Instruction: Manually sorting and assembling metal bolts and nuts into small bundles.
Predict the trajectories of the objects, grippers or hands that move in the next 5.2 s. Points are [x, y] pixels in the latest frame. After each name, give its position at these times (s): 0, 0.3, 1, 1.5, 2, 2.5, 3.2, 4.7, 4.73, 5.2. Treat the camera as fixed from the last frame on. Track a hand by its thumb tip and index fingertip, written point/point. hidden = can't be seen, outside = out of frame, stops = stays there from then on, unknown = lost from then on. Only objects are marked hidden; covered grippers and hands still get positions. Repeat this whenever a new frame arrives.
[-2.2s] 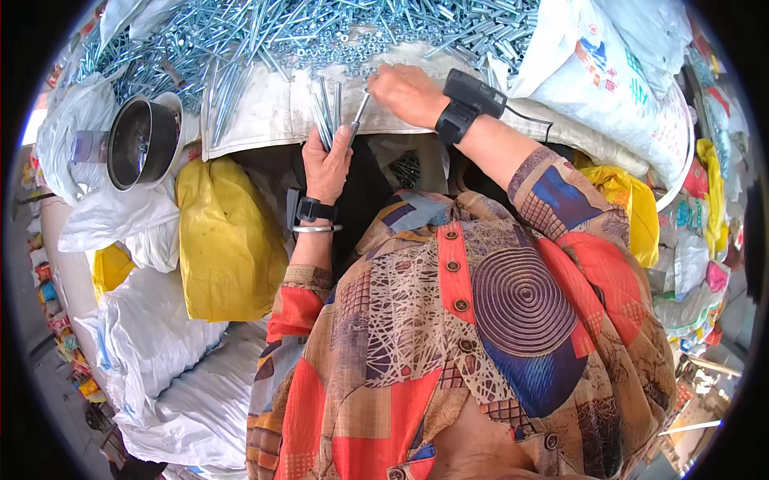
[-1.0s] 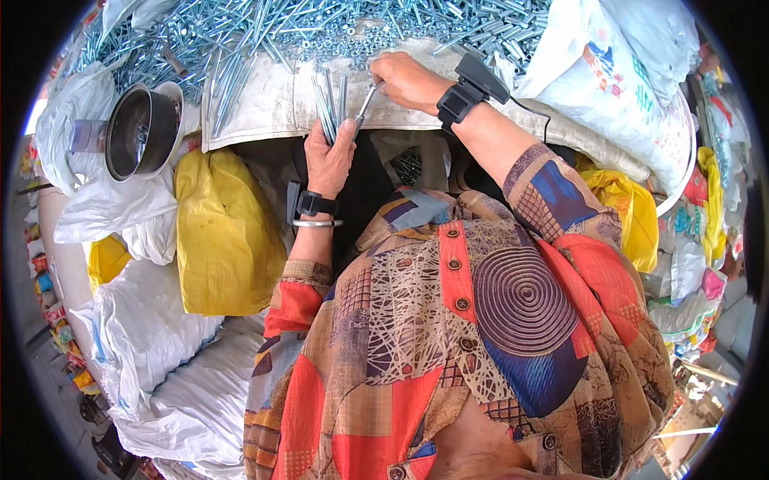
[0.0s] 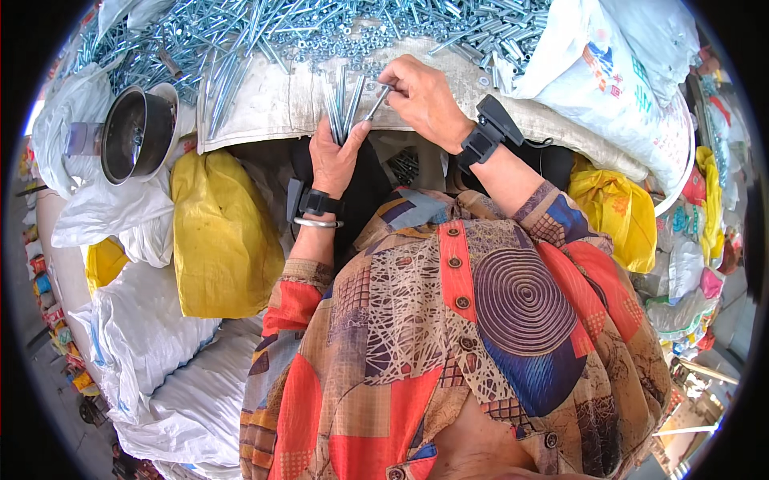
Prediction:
bunch of long steel bolts: [341, 112] [335, 111] [332, 110] [340, 124] [368, 110] [317, 82] [385, 38] [399, 27] stops
long steel anchor bolt: [376, 106] [370, 104] [368, 102] [375, 122] [399, 129] [403, 93] hidden hidden hidden hidden
left hand: [365, 123]/[352, 119] [359, 121]/[349, 121] [352, 118]/[348, 121] [360, 134]/[344, 136] [385, 124]/[383, 131] [346, 85]/[345, 94] [404, 54]/[387, 49] [420, 46]/[393, 36] stops
right hand: [391, 93]/[386, 81] [388, 84]/[383, 74] [383, 75]/[382, 71] [391, 107]/[387, 103] [402, 125]/[398, 126] [412, 83]/[407, 84] [392, 78]/[401, 65] [441, 45]/[423, 33] [437, 48]/[419, 34] [425, 55]/[416, 42]

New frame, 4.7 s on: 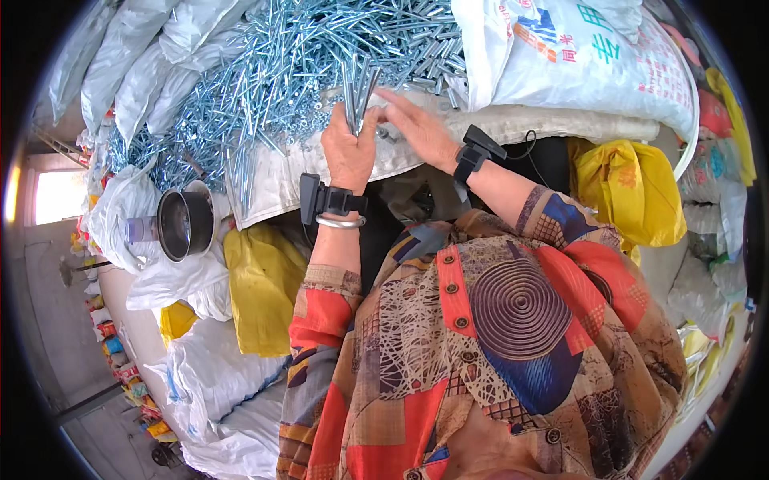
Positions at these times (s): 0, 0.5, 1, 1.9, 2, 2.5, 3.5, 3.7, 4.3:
bunch of long steel bolts: [357, 98] [358, 100] [365, 122] [364, 171] [364, 173] [373, 181] [318, 181] stops
long steel anchor bolt: hidden hidden hidden [394, 158] [395, 160] [408, 176] [343, 168] [349, 166] [350, 165]
short metal sleeve: hidden hidden hidden [436, 88] [421, 110] [427, 155] [343, 177] [349, 172] [350, 173]
left hand: [378, 110]/[357, 108] [380, 110]/[357, 107] [386, 135]/[365, 141] [384, 176]/[378, 186] [385, 178]/[380, 187] [398, 193]/[378, 204] [334, 179]/[337, 185] stops
right hand: [393, 105]/[381, 94] [389, 113]/[381, 102] [386, 165]/[392, 155] [447, 97]/[446, 89] [433, 116]/[428, 107] [439, 151]/[431, 149] [407, 132]/[390, 124] [370, 150]/[344, 143] [384, 132]/[379, 127]

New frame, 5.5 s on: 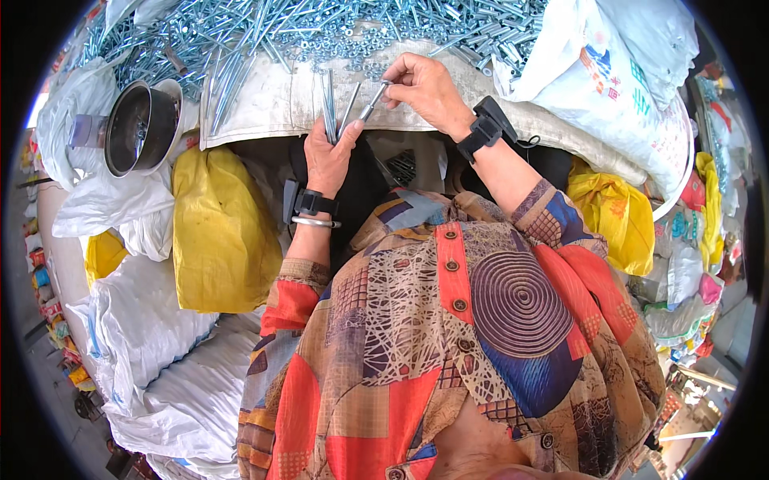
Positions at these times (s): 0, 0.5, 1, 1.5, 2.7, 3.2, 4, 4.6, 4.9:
bunch of long steel bolts: [334, 113] [328, 113] [340, 109] [342, 108] [329, 71] [381, 67] [390, 51] stops
long steel anchor bolt: [373, 103] [363, 103] [376, 98] [378, 100] [386, 77] [390, 77] stops
left hand: [359, 121]/[348, 128] [351, 120]/[345, 130] [364, 115]/[354, 129] [365, 116]/[355, 127] [350, 78]/[349, 85] [400, 83]/[374, 73] [406, 67]/[384, 62] stops
right hand: [388, 90]/[387, 82] [389, 82]/[382, 74] [398, 51]/[397, 44] [392, 74]/[383, 71] [388, 87]/[390, 79] [380, 102]/[394, 87] [426, 66]/[408, 55] [431, 66]/[411, 47] [432, 66]/[418, 47]

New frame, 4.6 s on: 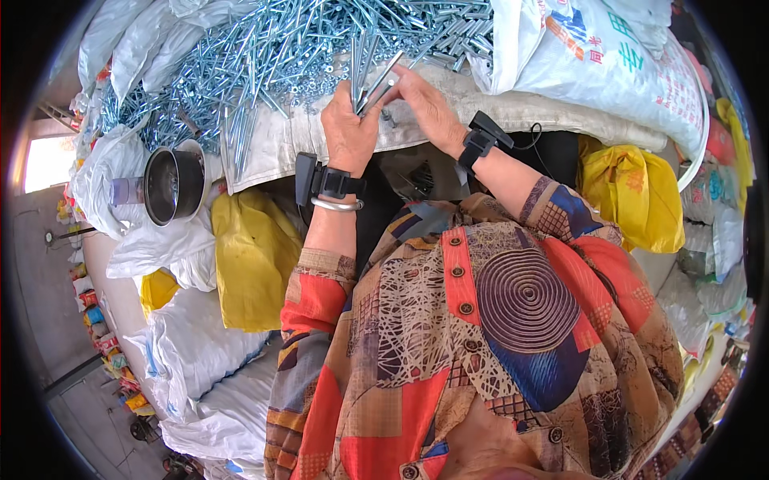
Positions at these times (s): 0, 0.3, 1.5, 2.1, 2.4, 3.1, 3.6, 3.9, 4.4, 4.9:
bunch of long steel bolts: [364, 78] [362, 79] [360, 99] [386, 193] [376, 178] hidden hidden hidden [383, 196] [320, 198]
long steel anchor bolt: [379, 96] [377, 98] [393, 128] hidden hidden hidden hidden hidden hidden hidden
open white woven sack of bolts: [421, 175] [421, 175] [421, 175] [418, 191] [417, 198] [443, 223] [447, 278] [446, 264] [431, 187] [412, 178]
left hand: [384, 91]/[363, 91] [382, 91]/[362, 91] [388, 109]/[362, 113] [399, 204]/[400, 214] [392, 179]/[393, 187] [385, 186]/[387, 194] [380, 244]/[377, 251] [405, 219]/[398, 223] [401, 211]/[398, 216] [351, 205]/[343, 218]
right hand: [404, 83]/[388, 66] [407, 81]/[396, 64] [386, 140]/[399, 126] [419, 187]/[415, 174] [442, 213]/[432, 202] [493, 207]/[490, 189] [489, 268]/[489, 259] [494, 256]/[494, 250] [482, 203]/[486, 202] [478, 181]/[461, 168]

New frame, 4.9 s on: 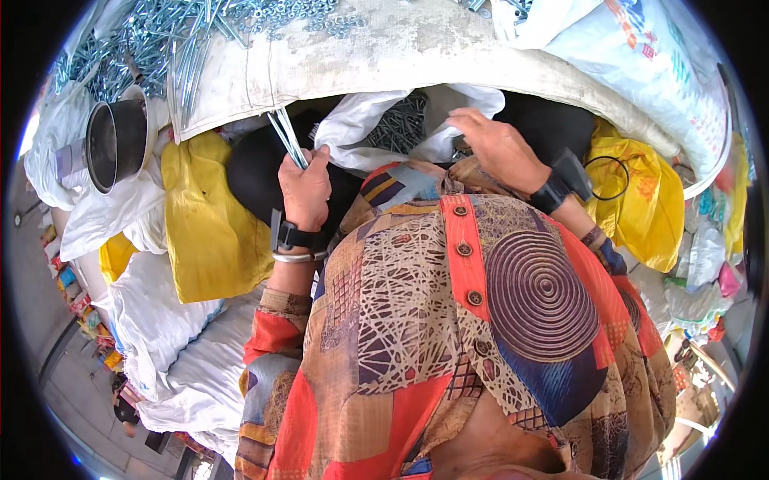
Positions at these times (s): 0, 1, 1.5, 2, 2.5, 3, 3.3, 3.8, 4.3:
bunch of long steel bolts: [288, 139] [357, 119] [310, 145] [401, 122] [376, 113] [396, 131] [377, 121] [370, 114] [366, 107]
open white woven sack of bolts: [402, 125] [397, 122] [397, 132] [385, 117] [399, 137] stops
left hand: [324, 148]/[314, 163] [325, 139]/[329, 127] [294, 162]/[288, 165] [378, 135]/[381, 122] [387, 150]/[377, 150] [398, 161]/[400, 163] [386, 148]/[384, 156] [374, 137]/[377, 148] [378, 122]/[369, 137]
right hand: [475, 138]/[458, 120] [474, 133]/[485, 129] [514, 154]/[520, 149] [414, 111]/[407, 109] [406, 113]/[396, 92] [398, 120]/[395, 116] [433, 45]/[430, 31] [465, 49]/[463, 43] [460, 46]/[458, 38]

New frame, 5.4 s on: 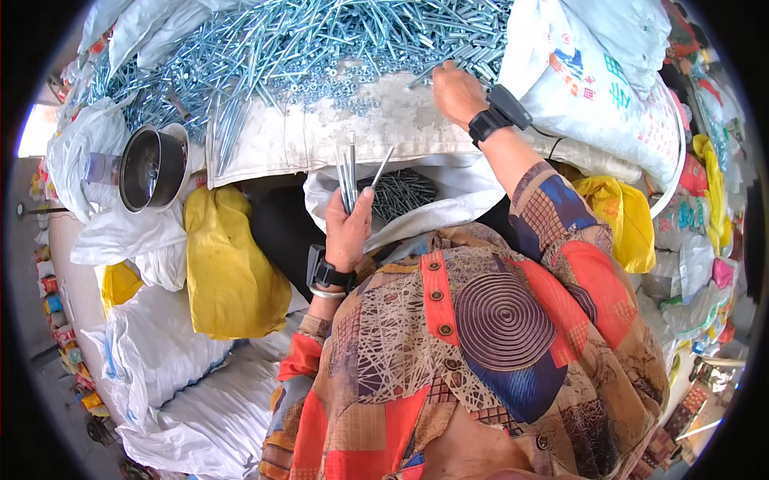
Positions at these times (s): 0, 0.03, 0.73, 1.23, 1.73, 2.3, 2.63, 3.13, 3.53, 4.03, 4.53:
bunch of long steel bolts: [351, 179] [351, 179] [361, 181] [340, 169] [275, 165] [301, 151] [299, 151] [311, 148] [337, 158] [338, 159] [330, 161]
short metal sleeve: hidden hidden [416, 152] [370, 179] [301, 168] [331, 156] [329, 153] [339, 152] [366, 162] [367, 158] [358, 161]
left hand: [366, 190]/[363, 202] [368, 191]/[365, 203] [380, 196]/[372, 206] [357, 184]/[357, 190] [287, 172]/[291, 183] [318, 162]/[318, 169] [317, 160]/[318, 167] [326, 159]/[325, 169] [358, 172]/[353, 177] [358, 168]/[357, 177] [347, 169]/[350, 182]
right hand: [441, 85]/[441, 80] [439, 85]/[441, 79] [420, 142]/[418, 149] [409, 119]/[401, 109] [415, 102]/[418, 96] [425, 100]/[428, 91] [388, 106]/[395, 100] [392, 107]/[387, 100] [386, 136]/[380, 121] [388, 139]/[380, 132] [374, 84]/[361, 81]

